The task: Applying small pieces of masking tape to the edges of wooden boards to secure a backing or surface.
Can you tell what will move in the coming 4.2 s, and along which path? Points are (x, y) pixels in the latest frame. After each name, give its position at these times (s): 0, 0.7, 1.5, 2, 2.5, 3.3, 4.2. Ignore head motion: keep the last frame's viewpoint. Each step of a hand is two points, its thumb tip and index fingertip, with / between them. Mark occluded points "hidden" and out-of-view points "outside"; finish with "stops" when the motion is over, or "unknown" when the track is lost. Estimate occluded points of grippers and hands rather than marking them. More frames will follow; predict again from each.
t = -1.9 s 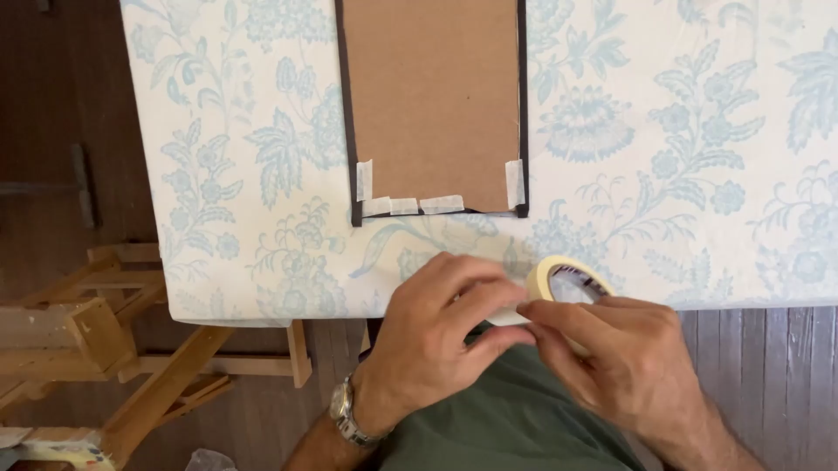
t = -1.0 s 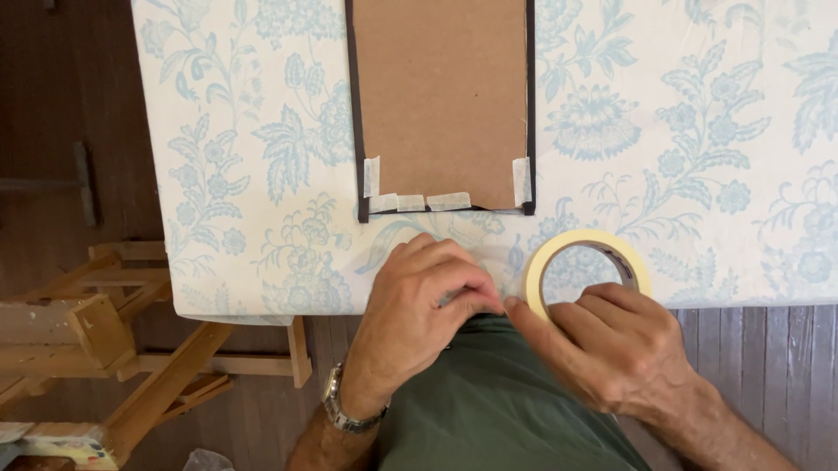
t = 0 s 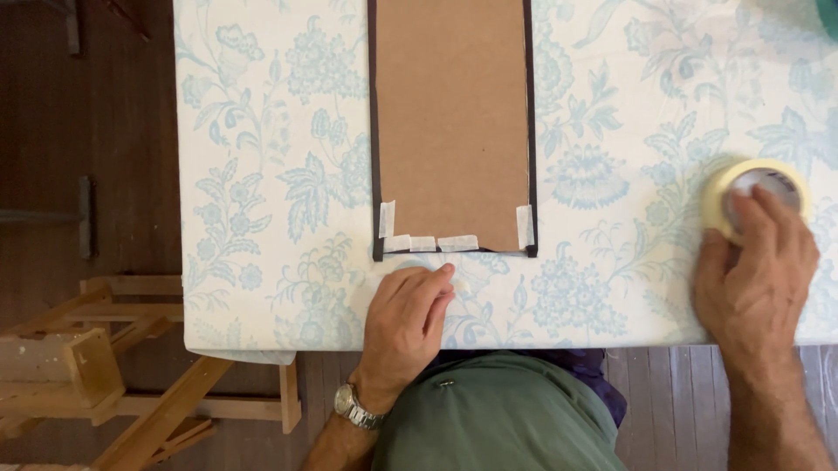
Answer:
small piece of masking tape: hidden hidden (518, 286) (518, 293) (511, 290) (508, 288) (508, 261)
left hand: (445, 288)/(451, 270) (504, 297)/(519, 281) (507, 294)/(507, 300) (484, 310)/(483, 316) (476, 308)/(472, 320) (472, 238)/(470, 255) (491, 239)/(481, 256)
right hand: (719, 230)/(740, 196) (525, 300)/(525, 294) (544, 292)/(534, 294) (566, 315)/(571, 304) (486, 357)/(524, 375) (476, 335)/(488, 290) (453, 323)/(478, 257)

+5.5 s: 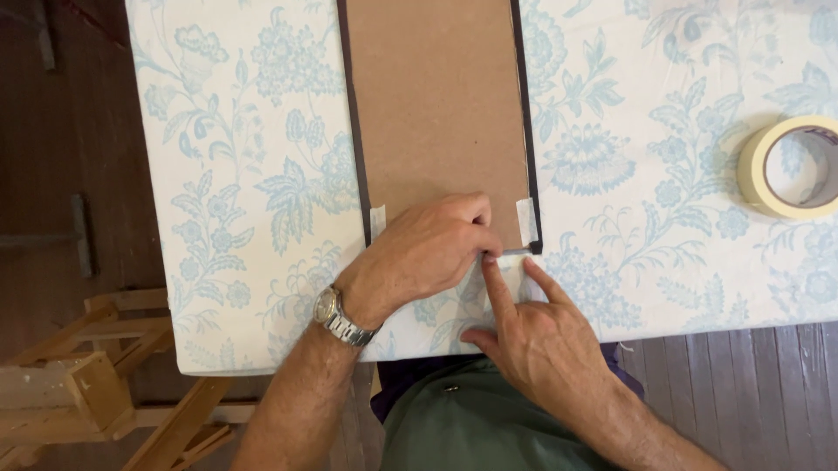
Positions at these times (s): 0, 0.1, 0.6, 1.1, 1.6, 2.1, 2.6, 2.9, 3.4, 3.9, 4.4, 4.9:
small piece of masking tape: (509, 262) (510, 262) (513, 265) (523, 267) (534, 268) (523, 256) (516, 258) (524, 250) (518, 258) (523, 255) (540, 260) (523, 252)
left hand: (476, 244)/(486, 261) (477, 245)/(482, 264) (475, 255)/(464, 275) (502, 264)/(492, 272) (501, 262)/(491, 283) (486, 263)/(501, 265) (505, 263)/(494, 243) (502, 245)/(495, 253) (490, 252)/(491, 263) (502, 257)/(513, 242) (530, 253)/(535, 259) (515, 252)/(528, 224)
right hand: (465, 335)/(485, 261) (465, 334)/(485, 259) (465, 332)/(485, 262) (465, 335)/(487, 265) (471, 331)/(494, 272) (553, 275)/(542, 250) (532, 261)/(536, 249) (552, 250)/(553, 244) (569, 266)/(569, 257) (549, 257)/(548, 250) (555, 267)/(553, 261) (549, 250)/(546, 248)

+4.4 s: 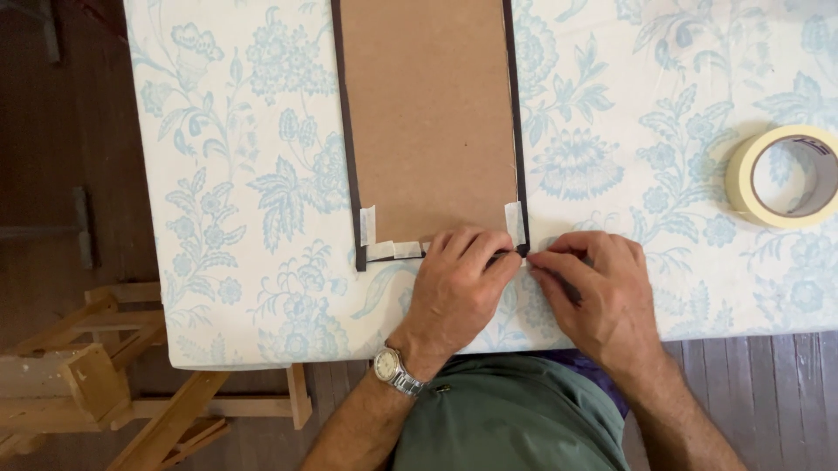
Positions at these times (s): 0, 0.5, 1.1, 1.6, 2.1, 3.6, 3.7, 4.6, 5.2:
small piece of masking tape: (522, 260) (506, 253) (494, 256) (494, 266) (495, 261) (497, 273) (498, 271) (505, 276) (494, 264)
left hand: (511, 253)/(517, 260) (495, 252)/(507, 225) (487, 254)/(470, 250) (490, 259)/(473, 260) (492, 254)/(473, 253) (473, 235)/(470, 236) (475, 237)/(472, 236) (481, 247)/(473, 241) (431, 214)/(435, 187)
right hand: (538, 268)/(536, 262) (532, 251)/(529, 249) (524, 251)/(532, 248) (521, 253)/(520, 251) (526, 248)/(524, 245) (521, 229)/(543, 234) (521, 228)/(541, 232) (522, 234)/(554, 233) (497, 245)/(512, 223)

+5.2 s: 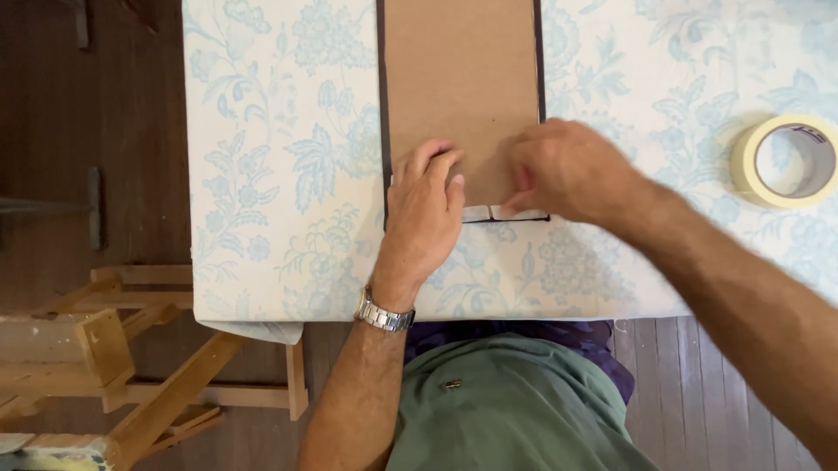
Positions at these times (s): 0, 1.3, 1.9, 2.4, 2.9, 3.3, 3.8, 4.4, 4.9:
roll of masking tape: (786, 160) (786, 160) (786, 160) (786, 160) (795, 170) outside outside (627, 245) (559, 258)
long brown backing board with dark edging: (462, 94) (462, 94) (478, 17) (502, 30) (411, 131) (454, 126) (524, 146) stops
small piece of masking tape: (521, 212) outside stops
left hand: (457, 178)/(461, 156) (383, 189)/(382, 159) (388, 185)/(382, 159) (371, 152)/(388, 118) (496, 241)/(488, 209) (568, 201)/(565, 194) (724, 299)/(734, 291) (605, 265)/(604, 264) (488, 289)/(487, 287)
right hand: (516, 214)/(531, 192) (575, 153)/(565, 144) (543, 109)/(548, 120) (627, 124)/(617, 116) (832, 140)/(807, 151) outside outside (601, 312)/(609, 285) (540, 293)/(532, 279)

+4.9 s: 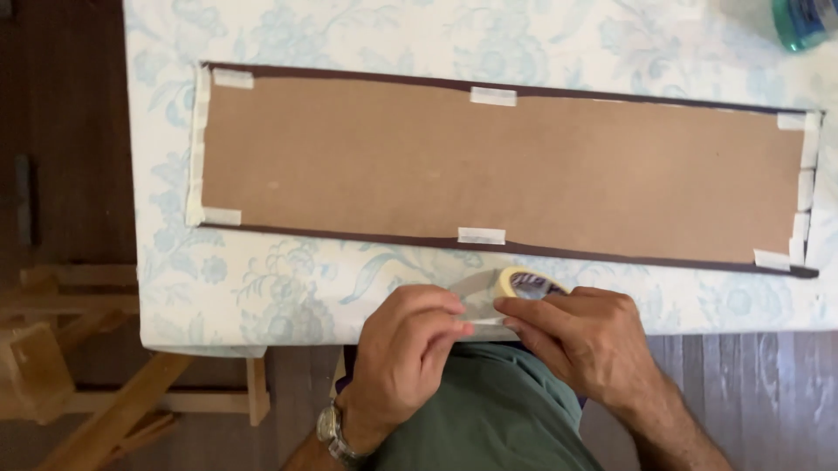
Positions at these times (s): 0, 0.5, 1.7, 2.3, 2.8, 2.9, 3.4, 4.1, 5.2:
roll of masking tape: (530, 289) (557, 285) (575, 199) (575, 199) (575, 199) (575, 199) (575, 199) (575, 199) (511, 304)
small piece of masking tape: (483, 321) (475, 297) (329, 232) (333, 224) (337, 227) (337, 225) stops
left hand: (462, 327)/(460, 324) (472, 287)/(461, 281) (304, 228)/(304, 233) (310, 228)/(312, 220) (319, 231)/(308, 204) (320, 232)/(310, 207) (314, 222)/(303, 216) (272, 187)/(274, 175) (480, 272)/(495, 251)
right hand: (511, 321)/(503, 306) (496, 322)/(491, 313) (339, 230)/(361, 236) (347, 222)/(372, 227) (350, 223)/(375, 226) (348, 228)/(375, 227) (349, 221)/(377, 222) (313, 240)/(360, 198) (540, 357)/(524, 334)

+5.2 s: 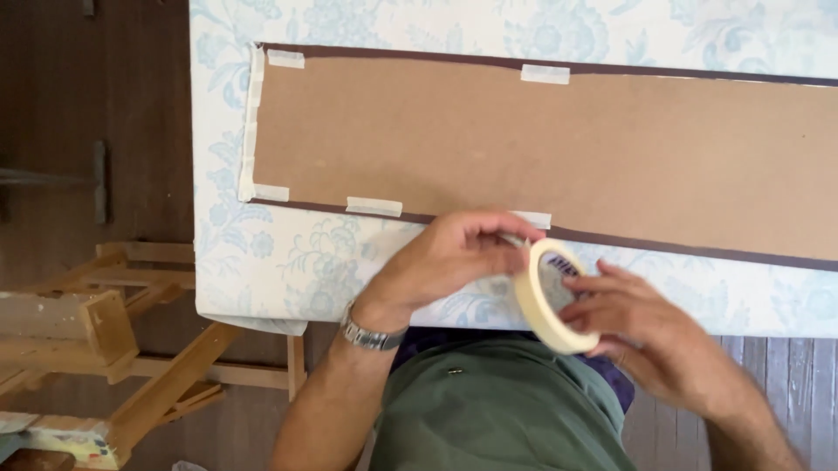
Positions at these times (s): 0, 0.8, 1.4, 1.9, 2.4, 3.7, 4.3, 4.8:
roll of masking tape: (559, 296) (563, 296) (736, 187) (733, 160) stops
small piece of masking tape: hidden (524, 332) (391, 228) (507, 252) (661, 308) (687, 245) (682, 240) (668, 238)
left hand: (528, 260)/(544, 240) (525, 344)/(494, 334) (385, 218)/(351, 183) (494, 249)/(491, 242) (664, 296)/(656, 255) (680, 242)/(675, 240) (676, 232)/(665, 228) (651, 197)/(643, 191)
right hand: (587, 353)/(570, 328) (545, 343)/(535, 321) (679, 229)/(668, 177) (523, 260)/(530, 255) (685, 311)/(684, 308) (694, 246)/(723, 257) (697, 236)/(727, 250) (686, 241)/(751, 247)

